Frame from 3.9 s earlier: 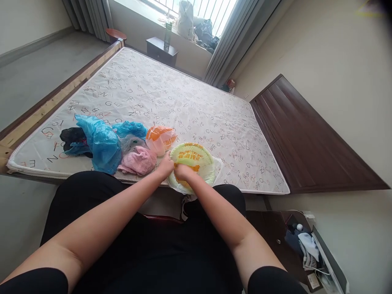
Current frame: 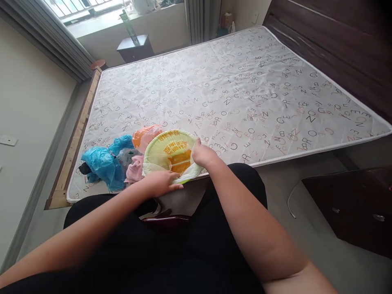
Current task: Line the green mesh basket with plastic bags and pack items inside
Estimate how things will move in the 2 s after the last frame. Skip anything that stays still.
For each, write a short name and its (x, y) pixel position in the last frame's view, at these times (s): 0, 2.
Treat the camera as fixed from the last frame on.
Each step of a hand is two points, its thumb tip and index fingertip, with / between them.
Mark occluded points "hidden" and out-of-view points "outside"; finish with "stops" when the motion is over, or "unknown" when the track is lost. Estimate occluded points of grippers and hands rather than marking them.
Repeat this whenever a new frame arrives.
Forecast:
left hand: (181, 184)/(181, 177) (127, 155)/(126, 146)
right hand: (194, 153)/(198, 138) (215, 185)/(211, 178)

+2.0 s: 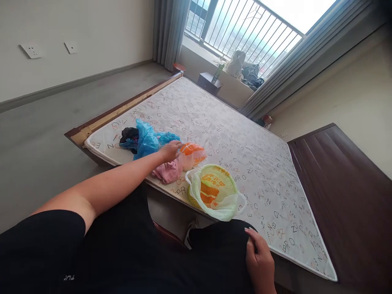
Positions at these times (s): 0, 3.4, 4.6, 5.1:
small crumpled blue and clear plastic: (168, 142) (191, 174) (224, 191) (215, 194)
right hand: (250, 237)/(245, 228) (173, 195)/(178, 177) (232, 176)/(230, 183) (223, 178)/(221, 179)

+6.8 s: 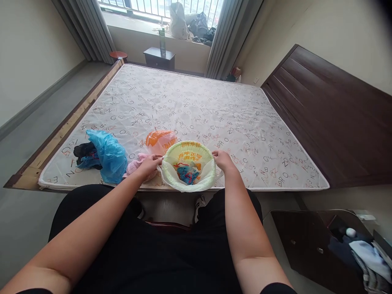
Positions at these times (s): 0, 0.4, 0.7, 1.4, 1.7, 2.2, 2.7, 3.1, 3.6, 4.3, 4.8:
white plastic bag with orange print: (189, 167) (184, 173) (180, 172) (181, 169) (179, 170) (179, 170) (178, 166) (178, 167) (178, 167) (178, 162) (181, 158)
green mesh basket: (189, 167) (184, 173) (180, 173) (181, 169) (179, 171) (179, 170) (178, 167) (178, 167) (177, 168) (178, 164) (181, 159)
small crumpled blue and clear plastic: (187, 173) (184, 175) (183, 175) (180, 169) (180, 171) (179, 171) (178, 165) (179, 166) (179, 166) (178, 162) (181, 161)
left hand: (166, 161)/(165, 157) (156, 155)/(151, 158) (157, 160)/(155, 159) (155, 150)/(150, 155) (156, 153)/(151, 156) (155, 147)/(150, 157) (155, 147)/(152, 149) (158, 147)/(157, 147) (154, 146)/(155, 145) (155, 144)/(154, 141) (160, 154)/(155, 155)
right hand: (210, 158)/(209, 156) (206, 163)/(207, 163) (205, 153)/(206, 156) (206, 150)/(206, 151) (203, 153)/(200, 150) (200, 144)/(201, 150) (200, 144)/(200, 144) (200, 145)/(201, 148) (194, 146)/(195, 147) (201, 139)/(200, 141) (206, 149)/(210, 145)

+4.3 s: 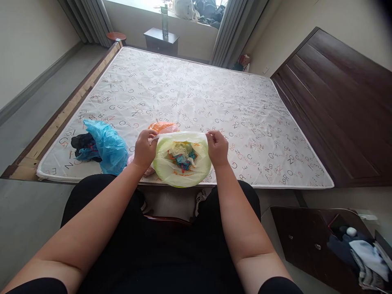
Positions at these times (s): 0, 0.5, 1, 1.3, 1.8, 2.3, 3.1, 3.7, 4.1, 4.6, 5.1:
white plastic bag with orange print: (182, 158) (185, 154) (188, 145) (188, 140) (188, 140) (187, 143) (192, 160) (193, 157) (191, 155) (189, 154) (190, 143)
green mesh basket: (182, 161) (185, 155) (190, 149) (189, 139) stops
small crumpled blue and clear plastic: (183, 158) (184, 157) (187, 153) (188, 151) (191, 149) (193, 146) hidden hidden hidden hidden hidden
left hand: (157, 138)/(156, 135) (162, 148)/(157, 150) (160, 140)/(156, 143) (145, 119)/(143, 123) (122, 101)/(133, 116) (150, 109)/(149, 102) unknown
right hand: (208, 134)/(206, 135) (211, 144)/(215, 140) (226, 131)/(229, 136) (237, 124)/(239, 130) (250, 119)/(246, 126) (231, 114)/(232, 120) (186, 137)/(181, 126) (207, 115)/(207, 115) (212, 113)/(202, 109) (187, 133)/(184, 123) (210, 121)/(207, 125)

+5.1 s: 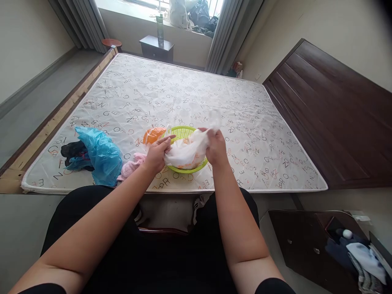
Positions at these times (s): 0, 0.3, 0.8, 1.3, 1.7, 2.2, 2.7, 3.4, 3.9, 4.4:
white plastic bag with orange print: (187, 151) (185, 146) (180, 152) (181, 156) (186, 159) (180, 157) (183, 157) (186, 160) (191, 157) (192, 152)
left hand: (173, 139)/(175, 137) (162, 132)/(163, 132) (173, 136)/(176, 138) (182, 144)/(178, 152) (187, 151)/(185, 154) (178, 140)/(177, 145) (182, 147)/(180, 149) (188, 158)/(192, 159) (184, 160)/(191, 164) (186, 178)/(191, 182)
right hand: (206, 129)/(203, 133) (216, 127)/(214, 136) (186, 143)/(185, 146) (179, 148)/(179, 140) (192, 137)/(193, 139) (181, 155)/(180, 156) (196, 149)/(188, 152) (188, 145)/(181, 149) (199, 135)/(199, 143) (218, 139)/(218, 141)

